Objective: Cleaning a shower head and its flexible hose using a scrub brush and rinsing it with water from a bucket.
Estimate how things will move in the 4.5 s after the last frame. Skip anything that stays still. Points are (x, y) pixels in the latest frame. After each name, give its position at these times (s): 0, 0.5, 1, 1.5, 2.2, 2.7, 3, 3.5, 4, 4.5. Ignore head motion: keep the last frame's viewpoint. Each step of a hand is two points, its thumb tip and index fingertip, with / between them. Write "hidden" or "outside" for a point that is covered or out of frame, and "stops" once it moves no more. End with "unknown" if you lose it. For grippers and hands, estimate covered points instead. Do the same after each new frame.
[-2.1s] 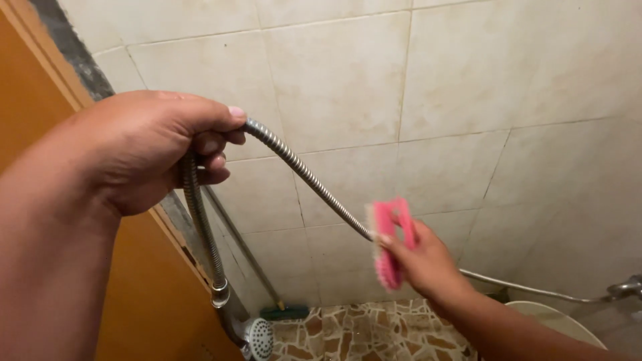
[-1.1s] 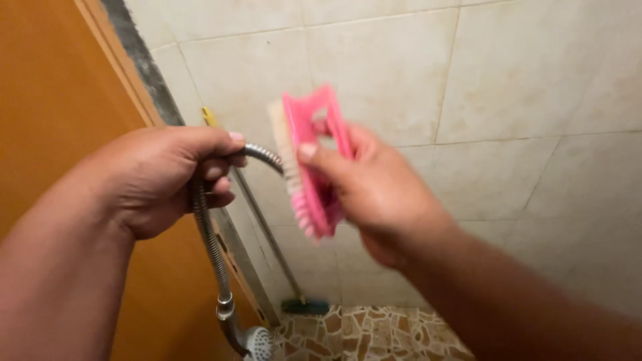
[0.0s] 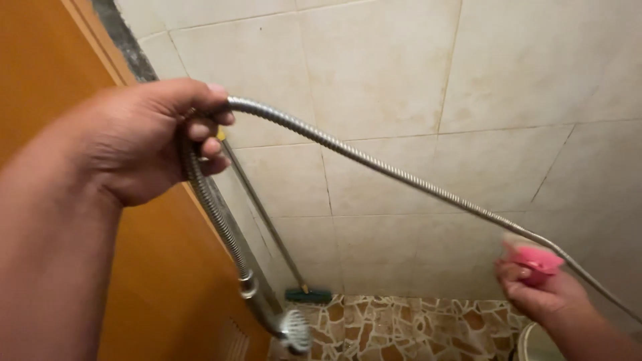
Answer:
chrome shower head with flexible hose: (290, 330) (244, 355) (290, 346) outside (335, 303) (336, 331) (345, 294) (320, 236) (318, 238) (326, 234)
pink scrub brush: (533, 261) (425, 179) (420, 154) (352, 246) (433, 122) (429, 173) (389, 211) (412, 194) (434, 191) (439, 199)
left hand: (216, 90)/(217, 112) (258, 124)/(258, 146) (287, 92)/(287, 119) (378, 28)/(382, 61) (370, 232)/(375, 208) (373, 197)/(375, 215) (375, 177)/(390, 221) (361, 140)/(400, 205) (367, 132)/(409, 198) (369, 142)/(408, 206)
right hand: (527, 251)/(522, 251) (409, 161)/(375, 172) (422, 154)/(408, 144) (340, 218)/(299, 214) (412, 118)/(406, 120) (429, 157)/(424, 172) (380, 209)/(404, 183) (395, 179)/(414, 151) (411, 173)/(427, 146) (417, 182)/(445, 148)

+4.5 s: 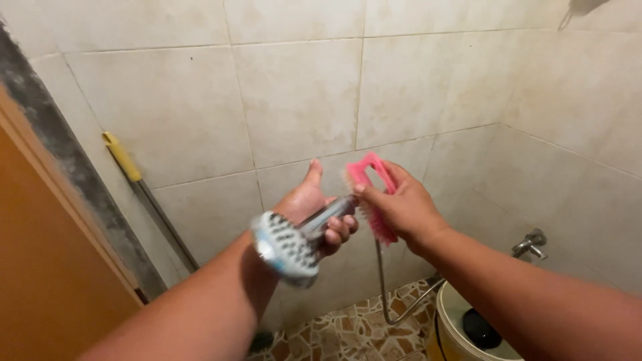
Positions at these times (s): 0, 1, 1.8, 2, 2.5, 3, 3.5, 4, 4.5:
chrome shower head with flexible hose: (289, 246) (284, 237) (303, 250) (303, 254) (300, 262) (360, 201) (389, 157) (348, 150) (373, 174)
pink scrub brush: (371, 196) (376, 200) (385, 203) (369, 203) (362, 216) (373, 246) (384, 218) (385, 177) (404, 164)
left hand: (310, 162)/(351, 205) (311, 159)/(352, 205) (330, 164)/(364, 212) (332, 163)/(365, 213) (331, 176)/(361, 225) (330, 228)/(341, 223) (347, 202)/(361, 237) (348, 178)/(358, 206) (377, 201)/(374, 224)
right hand: (356, 185)/(366, 159) (360, 191)/(368, 167) (368, 197)/(374, 175) (365, 203)/(373, 174) (360, 207)/(368, 181) (370, 242)/(374, 212) (377, 157)/(372, 208) (375, 169)/(413, 135) (393, 177)/(417, 125)

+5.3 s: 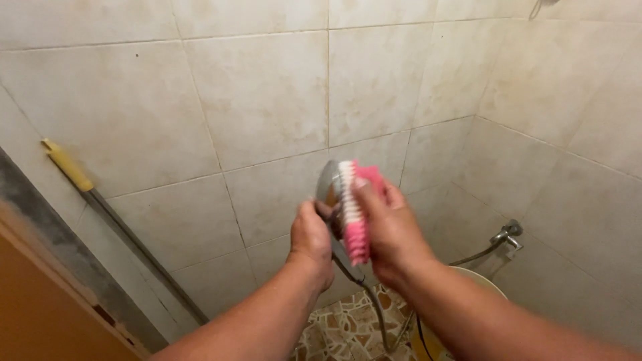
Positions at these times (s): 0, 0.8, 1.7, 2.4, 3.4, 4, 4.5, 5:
chrome shower head with flexible hose: (329, 191) (312, 189) (320, 171) (335, 174) (229, 113) (7, 36) (27, 79) (39, 107)
pink scrub brush: (356, 209) (337, 203) (345, 185) (360, 181) (338, 242) (329, 326) (371, 341) (405, 353)
left hand: (317, 199)/(339, 207) (310, 194)/(336, 197) (322, 175)/(347, 176) (322, 177)/(345, 182) (204, 122)/(241, 138) (9, 56)/(66, 71) unknown
right hand: (361, 179)/(360, 177) (338, 172)/(349, 165) (357, 156)/(367, 144) (355, 151)/(372, 143) (338, 212)/(326, 225) (320, 302)/(310, 321) unknown

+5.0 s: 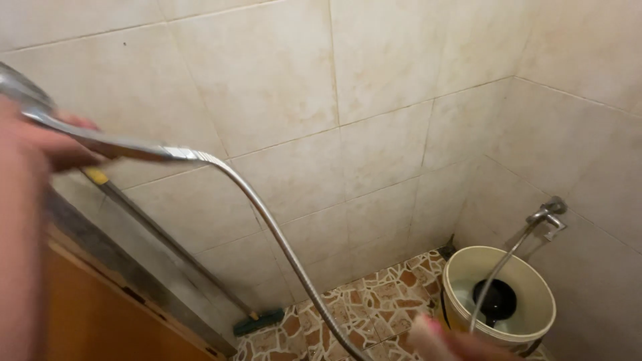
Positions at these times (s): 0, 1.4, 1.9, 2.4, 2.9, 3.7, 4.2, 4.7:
chrome shower head with flexible hose: (25, 100) (444, 215) (437, 221) (458, 201) (459, 213) (435, 232) (431, 235) (425, 234)
pink scrub brush: (431, 339) (493, 302) (540, 294) (484, 226) (478, 233) (453, 250) (447, 252) (440, 251)
left hand: (95, 96)/(99, 108) (436, 207)/(453, 209) (444, 203)/(449, 210) (471, 202)/(480, 222) (484, 224)/(475, 238) (459, 245)/(454, 251) (450, 251)/(445, 255) (441, 250)/(438, 252)
right hand: (435, 322)/(433, 336) (495, 290)/(498, 282) (534, 284)/(530, 293) (491, 209)/(477, 221) (478, 227)/(468, 230) (463, 233)/(449, 242) (486, 264)/(476, 276) (492, 275)/(482, 288)

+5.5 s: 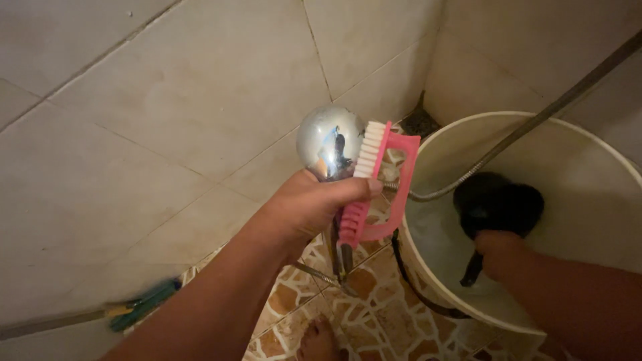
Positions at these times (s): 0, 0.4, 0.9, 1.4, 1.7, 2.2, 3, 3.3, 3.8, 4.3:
chrome shower head with flexible hose: (330, 143) (327, 152) (325, 149) (304, 147) (227, 199) hidden hidden hidden hidden hidden
pink scrub brush: (375, 183) (372, 189) (369, 185) (357, 196) (334, 311) hidden hidden hidden hidden hidden
black plastic water dipper: (500, 213) (445, 202) (441, 223) (566, 280) hidden hidden hidden hidden hidden hidden
left hand: (372, 186)/(374, 182) (367, 189)/(370, 189) (366, 182)/(366, 186) (353, 206)/(363, 189) (300, 349)/(337, 264) unknown
right hand: (455, 210)/(466, 220) (447, 223)/(464, 217) (451, 231)/(454, 222) (506, 252)/(524, 244) outside unknown

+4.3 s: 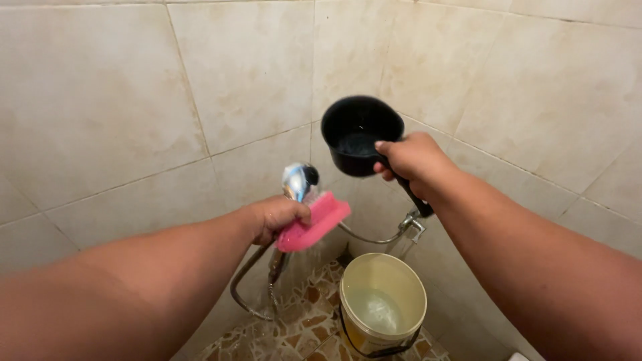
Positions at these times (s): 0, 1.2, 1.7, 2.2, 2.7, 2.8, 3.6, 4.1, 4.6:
chrome shower head with flexible hose: (299, 182) (293, 161) (310, 165) (304, 163) (301, 161) (301, 161) (314, 165) (310, 161) (306, 164)
pink scrub brush: (314, 223) (322, 190) (330, 202) (328, 197) (329, 194) (328, 194) (344, 195) (339, 194) (334, 198)
black plastic water dipper: (362, 136) (382, 134) (366, 114) (399, 148) (398, 136) (398, 134) (394, 132) (394, 130) (367, 130)
left hand: (310, 220)/(312, 220) (319, 188)/(318, 193) (327, 198)/(321, 203) (326, 194)/(320, 200) (327, 189)/(320, 197) (327, 188)/(321, 197) (342, 189)/(335, 199) (338, 188)/(331, 194) (332, 190)/(331, 198)
right hand: (377, 144)/(379, 158) (397, 138)/(395, 149) (386, 136)/(399, 134) (410, 154)/(409, 166) (413, 146)/(411, 160) (414, 144)/(412, 158) (413, 146)/(420, 153) (410, 141)/(410, 151) (390, 151)/(408, 131)

